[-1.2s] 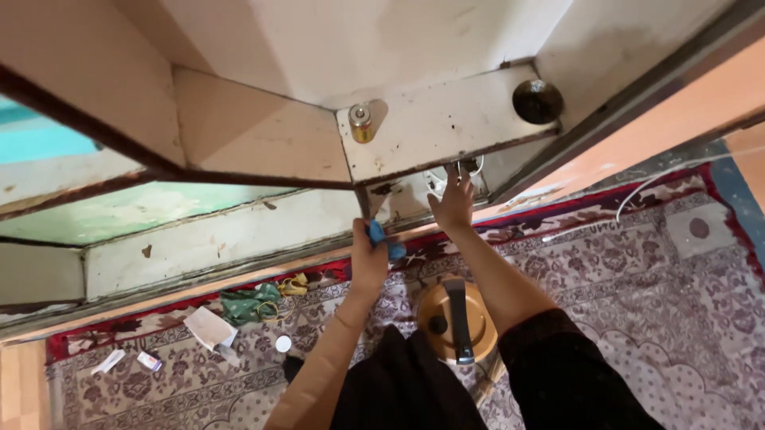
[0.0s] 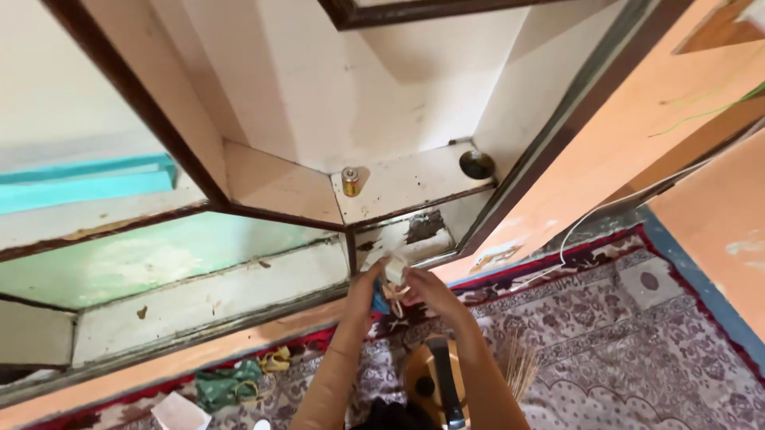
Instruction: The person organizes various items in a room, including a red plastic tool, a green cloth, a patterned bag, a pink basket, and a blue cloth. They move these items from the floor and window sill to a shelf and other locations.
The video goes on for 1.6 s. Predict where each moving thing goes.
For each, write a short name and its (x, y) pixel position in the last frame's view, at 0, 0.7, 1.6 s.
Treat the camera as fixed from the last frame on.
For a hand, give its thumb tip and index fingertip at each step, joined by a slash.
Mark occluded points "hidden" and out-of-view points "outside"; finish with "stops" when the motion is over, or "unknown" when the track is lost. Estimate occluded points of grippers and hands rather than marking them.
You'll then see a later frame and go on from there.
white charger with cable: (394, 272) (358, 341) outside
blue cloth: (379, 299) (349, 361) outside
left hand: (383, 259)/(379, 276) (361, 314)/(346, 306) outside
right hand: (408, 271)/(404, 277) (364, 377)/(356, 372) outside/(267, 426)

